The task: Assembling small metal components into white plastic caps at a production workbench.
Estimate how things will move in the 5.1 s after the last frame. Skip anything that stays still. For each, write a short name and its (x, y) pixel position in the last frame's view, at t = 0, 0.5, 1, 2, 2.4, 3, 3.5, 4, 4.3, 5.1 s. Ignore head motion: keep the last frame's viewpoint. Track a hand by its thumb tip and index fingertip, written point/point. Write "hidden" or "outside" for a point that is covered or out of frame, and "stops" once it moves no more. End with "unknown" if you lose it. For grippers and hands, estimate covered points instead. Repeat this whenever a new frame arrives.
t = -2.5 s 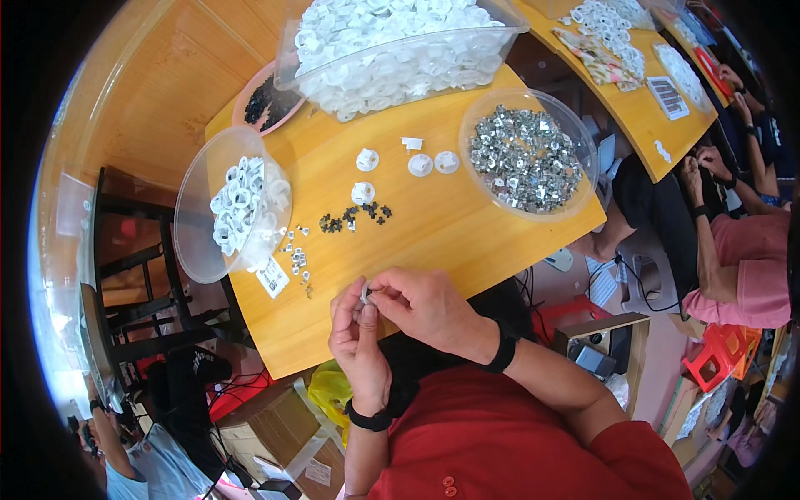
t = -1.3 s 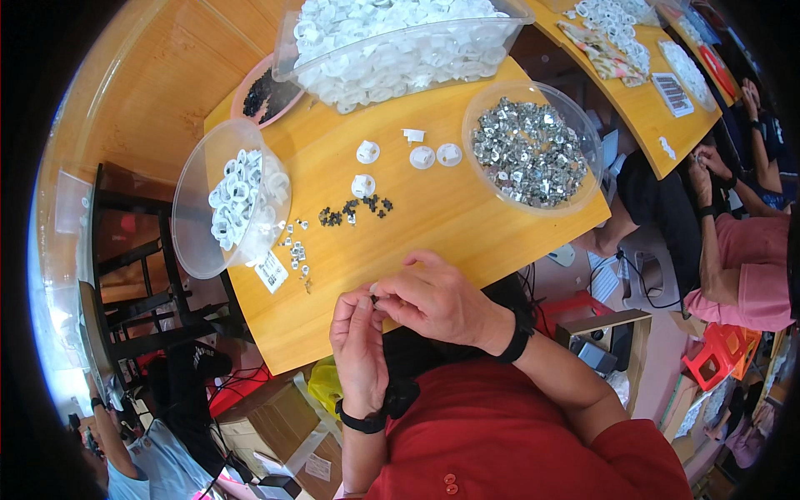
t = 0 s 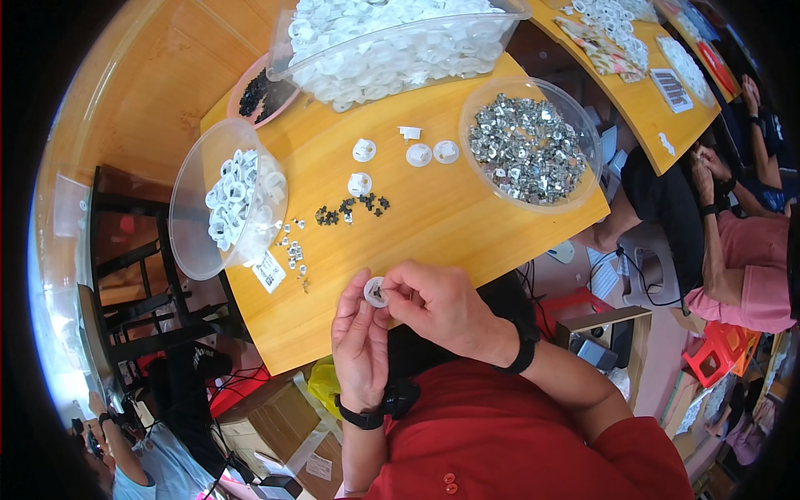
white plastic cap: (419, 155) (419, 155) (419, 155) (419, 155) (411, 159) (378, 263) (342, 311) (341, 311) (338, 319) (329, 330)
left hand: (364, 302)/(361, 274) (367, 303)/(363, 276) (371, 305)/(358, 278) (377, 297)/(370, 275) (218, 292)/(228, 249) (358, 294)/(359, 275) (335, 319)/(318, 305) (341, 326)/(330, 307) (337, 334)/(324, 311) (312, 331)/(318, 315)
right hand: (388, 295)/(394, 289) (386, 292)/(391, 288) (383, 297)/(385, 294) (397, 286)/(397, 285) (422, 159)/(416, 149) (383, 254)/(378, 249) (357, 304)/(351, 295) (344, 306)/(341, 300) (342, 322)/(343, 301) (323, 281)/(323, 277)

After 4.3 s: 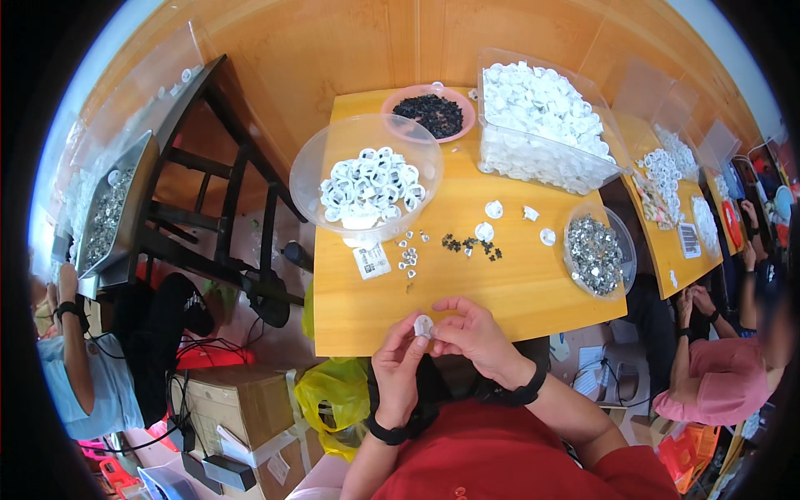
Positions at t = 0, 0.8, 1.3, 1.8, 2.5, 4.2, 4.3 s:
white plastic cap: (424, 326) (406, 333) (429, 336) (431, 339) (419, 332) (442, 317) (442, 318)
small silver metal insert: (409, 287) (412, 291) (433, 318) (442, 312) (444, 313) stops
left hand: (422, 337)/(416, 314) (393, 327)/(402, 317) (419, 322)/(428, 317) (429, 321)/(438, 321) (429, 318)/(431, 320) (428, 313)/(436, 308) (428, 313)/(436, 308)
right hand: (435, 328)/(433, 313) (421, 290)/(421, 287) (443, 319)/(439, 314) (452, 318)/(448, 313) (451, 315)/(454, 309) stops

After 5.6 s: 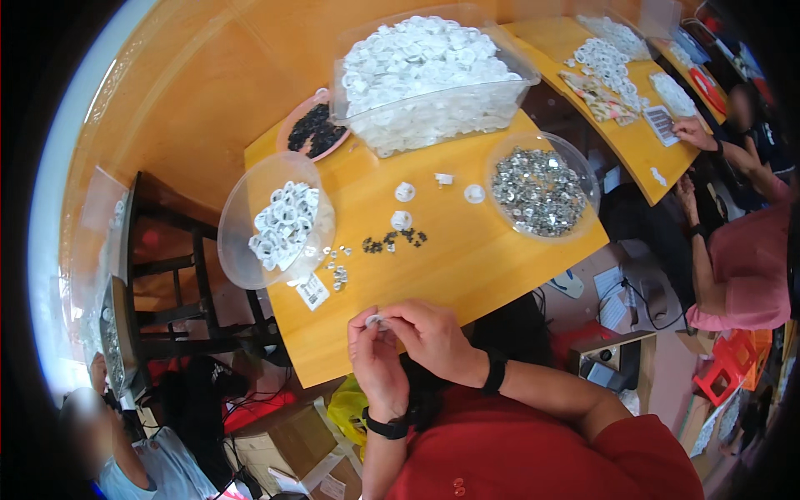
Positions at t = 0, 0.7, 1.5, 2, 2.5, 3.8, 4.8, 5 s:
white plastic cap: (374, 321) (379, 324) (391, 324) (388, 321) (385, 320) (388, 331) stops
small black metal clip: hidden hidden hidden hidden (428, 288) (429, 292) (406, 317) (406, 325)
left hand: (372, 323)/(372, 311) (384, 326)/(379, 312) (378, 331)/(380, 313) (374, 327)/(377, 310) (374, 327)/(374, 309) (397, 315)/(408, 313) (397, 312)/(405, 320) (396, 319)/(404, 326)
right hand: (392, 321)/(387, 315) (397, 325)/(391, 318) (401, 317)/(396, 311) (438, 242)/(425, 234) (443, 248)/(434, 242) (434, 290)/(437, 286) (420, 317)/(415, 310) (422, 324)/(415, 318)

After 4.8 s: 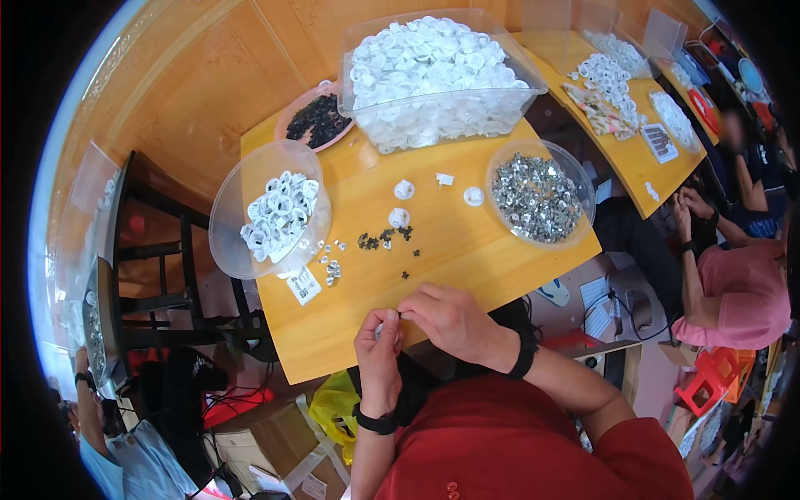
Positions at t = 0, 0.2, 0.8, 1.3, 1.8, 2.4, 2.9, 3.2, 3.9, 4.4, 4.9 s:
white plastic cap: (380, 330) (379, 334) (375, 334) (390, 323) (391, 318) (389, 321) (384, 316) (384, 315) (390, 320) stops
small black metal clip: (400, 315) (400, 323) (397, 322) (395, 322) (393, 319) (390, 321) hidden hidden (390, 320) stops
left hand: (390, 311)/(398, 319) (389, 317)/(396, 325) (389, 316)/(392, 327) (375, 312)/(388, 309) (380, 323)/(387, 305) (377, 325)/(382, 308) (379, 327)/(378, 311) (378, 323)/(379, 308) (374, 323)/(381, 307) (385, 324)/(383, 310) (380, 326)/(383, 318)
right hand: (414, 316)/(410, 309) (417, 323)/(410, 317) (414, 326)/(413, 320) (405, 327)/(404, 327) (403, 319)/(406, 318) (400, 325)/(406, 320) (394, 323)/(401, 321) (395, 323)/(398, 318) (401, 315)/(400, 306) (395, 314)/(394, 309) (393, 321)/(396, 317)

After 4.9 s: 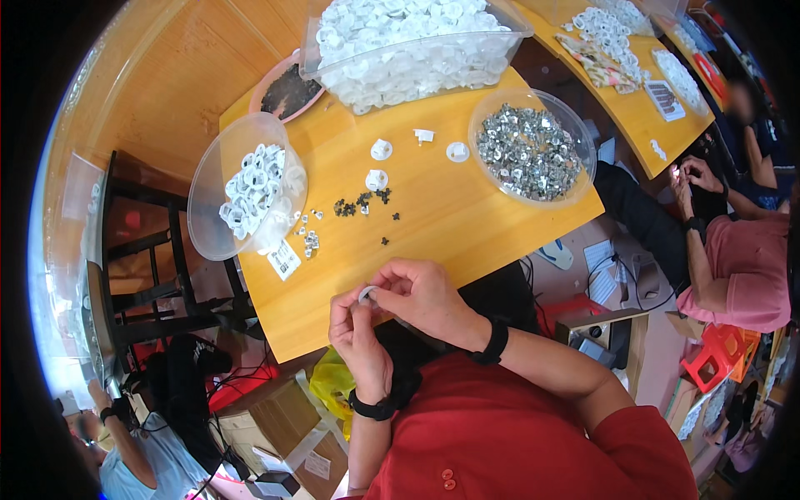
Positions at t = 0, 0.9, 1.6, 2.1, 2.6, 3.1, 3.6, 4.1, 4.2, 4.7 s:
white plastic cap: (376, 180) (376, 180) (376, 180) (376, 180) (376, 180) (392, 179) (367, 285) (373, 291) (377, 293) (345, 302)
left hand: (361, 299)/(364, 290) (362, 292)/(363, 283) (364, 294)/(362, 286) (359, 295)/(351, 277) (361, 293)/(354, 278) (362, 293)/(359, 279) (358, 289)/(360, 287) (368, 303)/(365, 300) (369, 301)/(366, 292) (337, 310)/(334, 289)
right hand: (374, 293)/(378, 288) (375, 285)/(372, 281) (384, 296)/(378, 288) (379, 276)/(375, 269) (375, 183)/(364, 169) (398, 181)/(389, 175) (378, 274)/(361, 276) (383, 281)/(378, 277) (385, 281)/(378, 277) (369, 196)/(367, 196)

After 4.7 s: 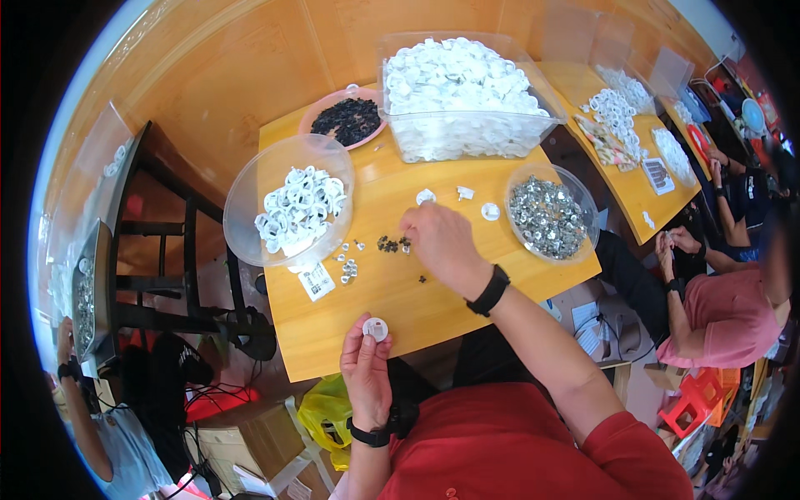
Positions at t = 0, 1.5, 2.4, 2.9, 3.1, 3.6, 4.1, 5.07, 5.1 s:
white plastic cap: (375, 330) (388, 323) (395, 319) (391, 319) (391, 321) (392, 322) (388, 323) stops
small silver metal insert: (405, 249) (384, 309) (397, 310) hidden hidden hidden hidden hidden hidden
left hand: (368, 336)/(364, 317) (381, 318)/(381, 318) (390, 328)/(381, 303) (396, 332)/(380, 305) (397, 334)/(382, 307) (386, 331)/(380, 307) (383, 328)/(384, 313) (385, 327)/(376, 305) (387, 327)/(378, 306)
right hand: (411, 237)/(408, 237) (396, 311)/(394, 311) (409, 310)/(411, 307) (412, 327)/(408, 319) (410, 330)/(406, 322) (404, 319)/(404, 311) (399, 318)/(401, 319) (400, 323)/(401, 314) (399, 325)/(400, 315)

